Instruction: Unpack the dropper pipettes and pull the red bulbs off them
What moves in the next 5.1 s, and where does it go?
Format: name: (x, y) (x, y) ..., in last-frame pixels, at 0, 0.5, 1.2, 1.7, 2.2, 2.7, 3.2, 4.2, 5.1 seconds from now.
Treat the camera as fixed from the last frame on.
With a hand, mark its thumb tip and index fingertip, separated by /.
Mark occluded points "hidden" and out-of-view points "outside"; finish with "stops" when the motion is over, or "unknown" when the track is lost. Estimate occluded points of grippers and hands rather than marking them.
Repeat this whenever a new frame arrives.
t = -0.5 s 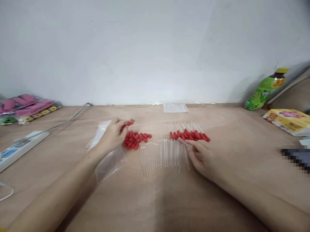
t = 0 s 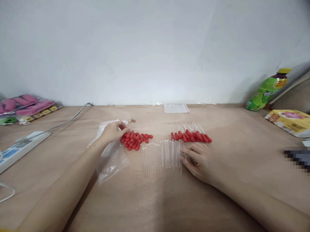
red rubber bulb: (173, 136) (173, 136) (173, 138) (161, 124) (161, 154) (169, 159) (168, 162) (125, 119) (130, 123)
clear glass pipette tube: hidden (172, 128) (168, 123) (166, 119) (171, 156) (175, 159) (173, 161) (182, 143) (186, 155)
left hand: (129, 128)/(126, 130) (130, 126)/(128, 131) (173, 133)/(170, 135) (163, 126)/(162, 127) (160, 154)/(164, 151) (169, 162)/(169, 158) (169, 162)/(167, 161) (125, 120)/(127, 118) (138, 125)/(135, 126)
right hand: (183, 158)/(180, 153) (181, 172)/(178, 157) (181, 166)/(179, 156) (183, 158)/(183, 146) (179, 164)/(173, 148) (178, 163)/(171, 155) (180, 166)/(172, 161) (189, 149)/(182, 141) (176, 166)/(175, 152)

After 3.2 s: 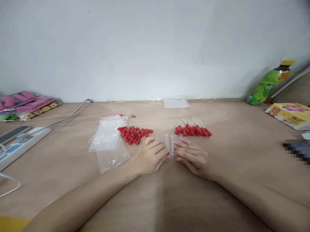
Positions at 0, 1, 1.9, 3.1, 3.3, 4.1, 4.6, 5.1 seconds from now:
red rubber bulb: (168, 154) (125, 114) (130, 117) hidden hidden hidden hidden hidden
clear glass pipette tube: (173, 154) (183, 137) (186, 149) hidden hidden hidden hidden hidden
red rubber bulb: (176, 131) (176, 131) (176, 131) (153, 139) (160, 149) (168, 155) (167, 156) (120, 114)
clear glass pipette tube: hidden hidden hidden (168, 137) (173, 149) (174, 155) (174, 156) (187, 141)
left hand: (169, 155)/(167, 154) (125, 115)/(127, 114) (138, 120)/(136, 121) (155, 139)/(157, 134) (159, 151)/(163, 147) (169, 156)/(170, 154) (169, 157)/(169, 155) (121, 116)/(122, 114)
right hand: (180, 159)/(172, 154) (189, 142)/(183, 135) (176, 158)/(175, 146) (183, 148)/(186, 129) (178, 157)/(173, 143) (180, 159)/(171, 154) (184, 161)/(175, 156) (189, 144)/(184, 139)

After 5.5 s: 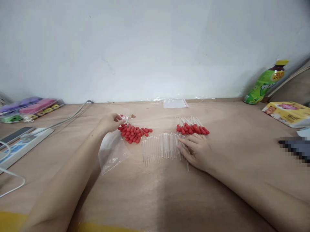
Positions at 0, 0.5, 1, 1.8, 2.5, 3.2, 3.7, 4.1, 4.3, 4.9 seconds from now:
red rubber bulb: (178, 128) (178, 128) (171, 122) (160, 143) (165, 150) (164, 152) (131, 130) (113, 117) (119, 120) hidden
clear glass pipette tube: hidden hidden (174, 115) (172, 145) (170, 151) (171, 153) (185, 139) (183, 141) (183, 148) hidden
left hand: (126, 121)/(121, 122) (173, 124)/(168, 127) (174, 125)/(170, 127) (160, 147)/(160, 142) (167, 152)/(168, 149) (166, 154)/(167, 152) (141, 125)/(143, 124) (121, 115)/(123, 112) (128, 119)/(126, 118) (138, 119)/(137, 120)
right hand: (180, 146)/(178, 141) (183, 141)/(182, 137) (188, 137)/(186, 135) (176, 148)/(170, 143) (176, 154)/(170, 151) (181, 158)/(173, 152) (186, 139)/(181, 135) (182, 140)/(177, 138) (173, 150)/(174, 142) (184, 140)/(183, 138)

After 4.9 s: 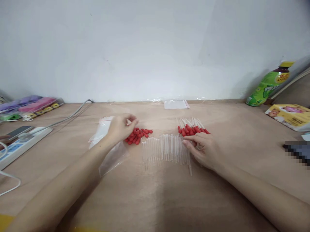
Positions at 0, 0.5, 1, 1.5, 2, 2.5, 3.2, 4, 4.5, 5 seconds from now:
red rubber bulb: (180, 130) (180, 130) (172, 139) (159, 153) (164, 154) (165, 160) (148, 142) (132, 118) (152, 119) hidden
clear glass pipette tube: hidden hidden hidden (170, 153) (170, 155) (171, 161) (185, 142) (186, 144) hidden hidden
left hand: (138, 120)/(137, 121) (180, 126)/(174, 129) unknown
right hand: (185, 143)/(184, 140) (199, 130)/(194, 132) (196, 132)/(192, 135) (174, 160)/(168, 146) (172, 158)/(167, 154) (178, 165)/(170, 159) (189, 153)/(181, 148) (186, 146)/(180, 142) (174, 155)/(175, 147) (190, 137)/(191, 143)

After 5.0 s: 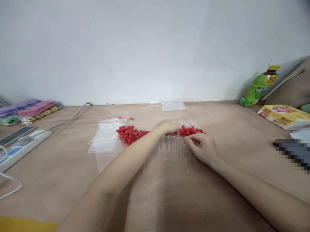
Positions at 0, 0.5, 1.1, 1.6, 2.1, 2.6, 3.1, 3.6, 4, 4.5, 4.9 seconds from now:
red rubber bulb: (176, 133) (146, 142) (158, 155) (160, 157) (143, 139) (130, 119) (138, 123) (139, 121) stops
clear glass pipette tube: hidden (161, 141) (167, 156) (168, 157) (178, 142) (186, 142) hidden hidden hidden hidden hidden
red rubber bulb: hidden hidden hidden hidden hidden hidden hidden hidden hidden (181, 128) (170, 150)
clear glass pipette tube: hidden hidden hidden hidden hidden hidden hidden hidden hidden (172, 126) (159, 150)
left hand: (179, 129)/(176, 132) (149, 143)/(150, 141) (161, 159)/(162, 154) (161, 160)/(160, 159) (146, 142)/(147, 143) (136, 123)/(134, 119) (143, 123)/(139, 123) (199, 181)/(207, 162) (197, 163)/(200, 151) (172, 136)/(175, 129) (155, 152)/(158, 148)
right hand: (187, 138)/(188, 143) (180, 145)/(180, 131) (172, 157)/(167, 156) (173, 161)/(168, 157) (184, 148)/(178, 143) (185, 142)/(181, 138) (175, 147)/(178, 139) (187, 128)/(187, 124) (186, 130)/(183, 126) (187, 131)/(183, 127) (170, 157)/(169, 147)

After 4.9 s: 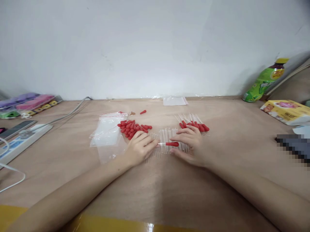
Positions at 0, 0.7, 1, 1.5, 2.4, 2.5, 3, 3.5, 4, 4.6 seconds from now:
red rubber bulb: (172, 144) (172, 150) (175, 151) (203, 130) (201, 137) (201, 137) (199, 134) (198, 137) hidden hidden
clear glass pipette tube: (161, 144) (166, 151) (167, 152) (147, 133) (148, 141) hidden hidden hidden hidden hidden
left hand: (157, 145)/(160, 142) (163, 154)/(163, 156) (163, 154)/(161, 160) (142, 136)/(145, 134) (157, 163)/(155, 140) (155, 168)/(158, 141) (184, 185)/(191, 162) (203, 161)/(189, 137) (200, 153)/(189, 133) (182, 121)/(185, 114)
right hand: (172, 150)/(171, 141) (176, 152)/(170, 149) (178, 154)/(173, 150) (199, 130)/(198, 130) (193, 137)/(201, 144) (191, 138)/(200, 146) (192, 135)/(196, 138) (198, 124)/(203, 122) (193, 128)/(194, 124) (200, 122)/(197, 120)

